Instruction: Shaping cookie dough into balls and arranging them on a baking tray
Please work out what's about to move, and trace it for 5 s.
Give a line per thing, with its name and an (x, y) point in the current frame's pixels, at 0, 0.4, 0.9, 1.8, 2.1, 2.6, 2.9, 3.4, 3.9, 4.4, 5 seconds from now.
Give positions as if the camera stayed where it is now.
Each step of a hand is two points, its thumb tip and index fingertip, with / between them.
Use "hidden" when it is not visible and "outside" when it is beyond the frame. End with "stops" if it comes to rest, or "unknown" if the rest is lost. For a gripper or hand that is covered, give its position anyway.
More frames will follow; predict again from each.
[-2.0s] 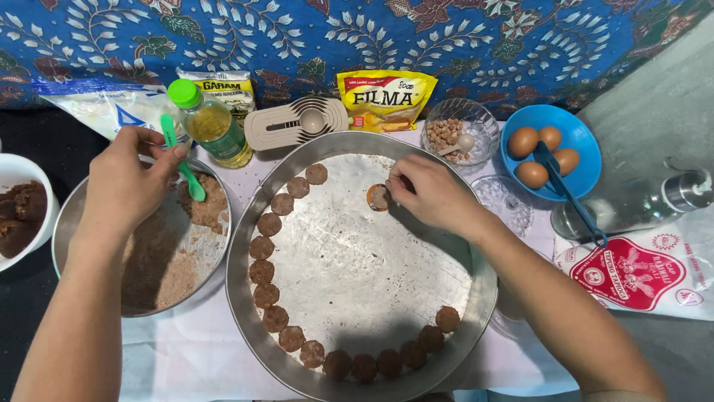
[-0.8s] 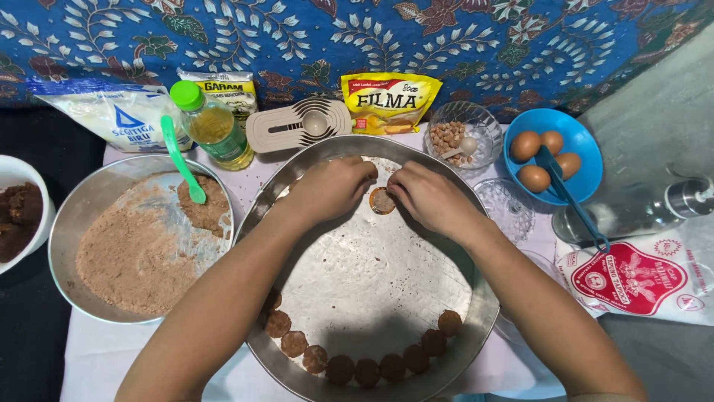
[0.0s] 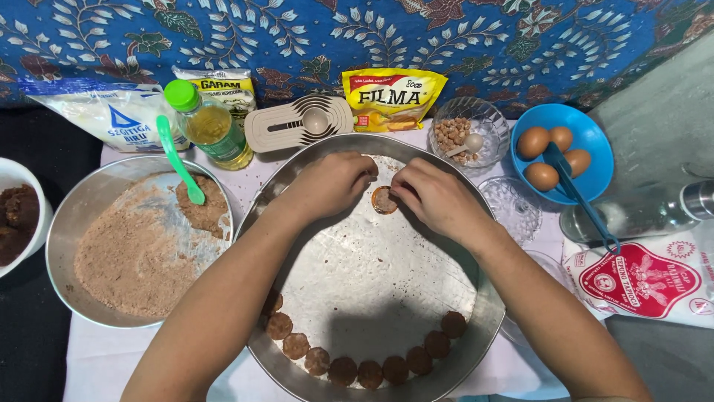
left hand: (367, 178)/(371, 178) (367, 180)/(370, 179) (367, 178)/(371, 178) (365, 180)/(370, 180) (369, 185)/(373, 184) (368, 183)/(372, 182) (369, 182)/(372, 181) (369, 181)/(374, 179) (371, 181)/(375, 181) (374, 180)/(377, 182) (385, 187)/(388, 179)
right hand: (396, 191)/(398, 187) (395, 189)/(397, 186) (396, 191)/(394, 189) (411, 227)/(398, 214) (410, 225)/(397, 209) (412, 218)/(399, 197) (411, 220)/(397, 195) (414, 223)/(392, 194) (414, 225)/(391, 193) (415, 225)/(394, 201) (424, 203)/(409, 173)

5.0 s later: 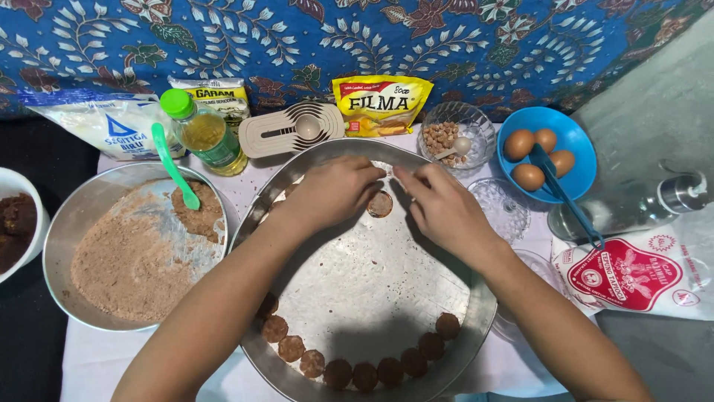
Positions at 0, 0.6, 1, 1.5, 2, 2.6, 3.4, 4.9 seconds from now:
left hand: (376, 189)/(379, 181) (394, 266)/(388, 211) (393, 261)/(388, 209) (392, 258)/(386, 207) (391, 257)/(384, 208) (385, 254)/(377, 209) (390, 255)/(386, 206) (390, 253)/(389, 203)
right hand: (414, 204)/(399, 175) (407, 235)/(382, 204) (407, 233)/(377, 201) (406, 229)/(375, 197) (405, 231)/(375, 199) (398, 227)/(370, 197) (400, 224)/(375, 193) (406, 220)/(377, 188)

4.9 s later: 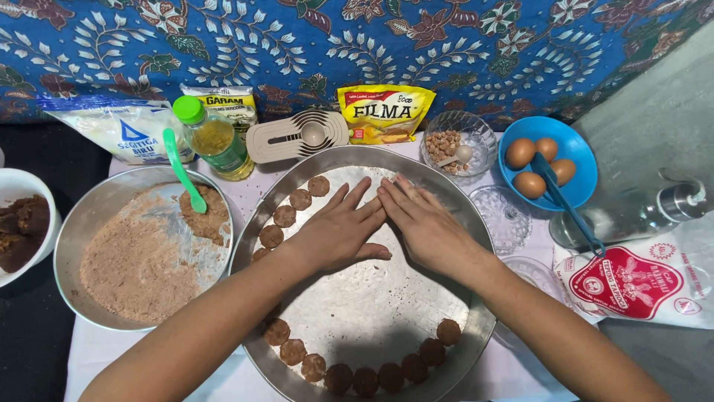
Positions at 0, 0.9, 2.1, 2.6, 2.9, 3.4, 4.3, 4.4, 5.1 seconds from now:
left hand: (392, 257)/(391, 208) (388, 261)/(395, 208) (373, 198)/(371, 194) (363, 196)/(368, 189) stops
right hand: (407, 225)/(380, 193) (413, 215)/(385, 190) (409, 228)/(389, 210) (403, 230)/(389, 218) (400, 229)/(384, 216) (401, 226)/(384, 201) (401, 231)/(383, 205) (403, 227)/(386, 199) (408, 212)/(393, 174)

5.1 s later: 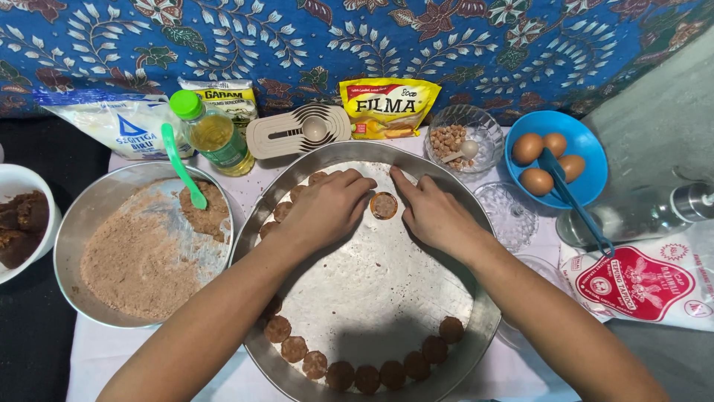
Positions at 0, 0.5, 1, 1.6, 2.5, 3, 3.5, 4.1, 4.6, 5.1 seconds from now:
left hand: (365, 198)/(370, 191) (367, 204)/(368, 201) (374, 209)/(374, 201) (369, 199)/(366, 199) (368, 204)/(366, 203) (367, 204)/(365, 204) (366, 202)/(364, 204) (369, 206)/(369, 208) (388, 252)/(388, 207) (390, 247)/(394, 199)
right hand: (410, 209)/(396, 171) (410, 204)/(412, 199) (404, 201)/(398, 194) (394, 204)/(390, 200) (416, 188)/(419, 186) (424, 191)/(411, 181) (414, 218)/(404, 210) (419, 214)/(407, 190) (407, 231)/(389, 204) (410, 220)/(396, 188)

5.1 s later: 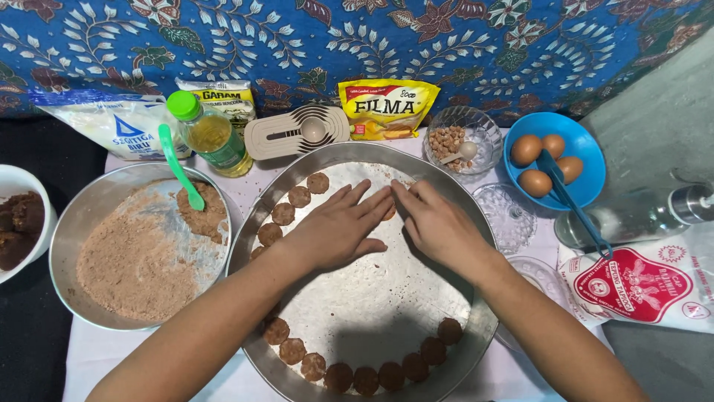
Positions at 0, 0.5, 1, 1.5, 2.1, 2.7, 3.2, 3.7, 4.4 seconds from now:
left hand: (390, 249)/(393, 200) (360, 198)/(372, 180) (359, 197)/(369, 181) (357, 198)/(368, 183) (358, 199)/(368, 187) (359, 199)/(368, 188) (358, 202)/(368, 191) (362, 217)/(364, 215) (356, 219)/(367, 211)
right hand: (410, 221)/(395, 189) (404, 230)/(385, 201) (403, 229)/(386, 203) (403, 227)/(386, 202) (403, 228)/(383, 203) (400, 227)/(378, 196) (397, 222)/(379, 204) (389, 224)/(385, 193) (387, 222)/(386, 193)

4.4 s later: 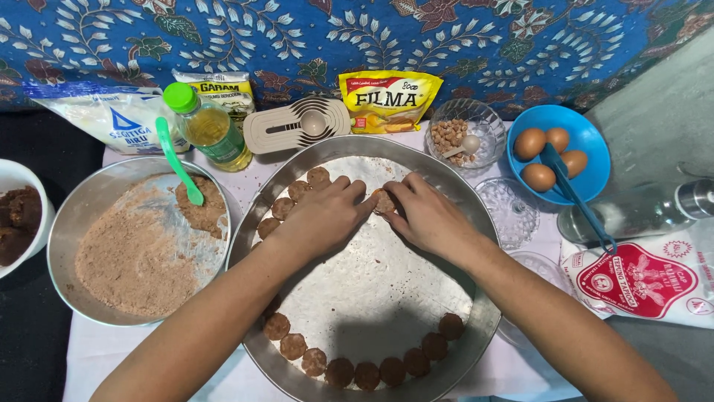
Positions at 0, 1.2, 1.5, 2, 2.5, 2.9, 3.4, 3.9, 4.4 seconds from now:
left hand: (357, 214)/(368, 206) (369, 223)/(388, 202) (368, 222)/(388, 201) (367, 222)/(391, 200) (364, 223)/(389, 201) stops
right hand: (388, 217)/(387, 188) (391, 216)/(390, 182) (391, 218)/(389, 187) (392, 218)/(387, 185) (392, 217)/(388, 183) (393, 203)/(395, 175) (401, 209)/(383, 176) (389, 219)/(384, 188) (389, 221)/(384, 187)

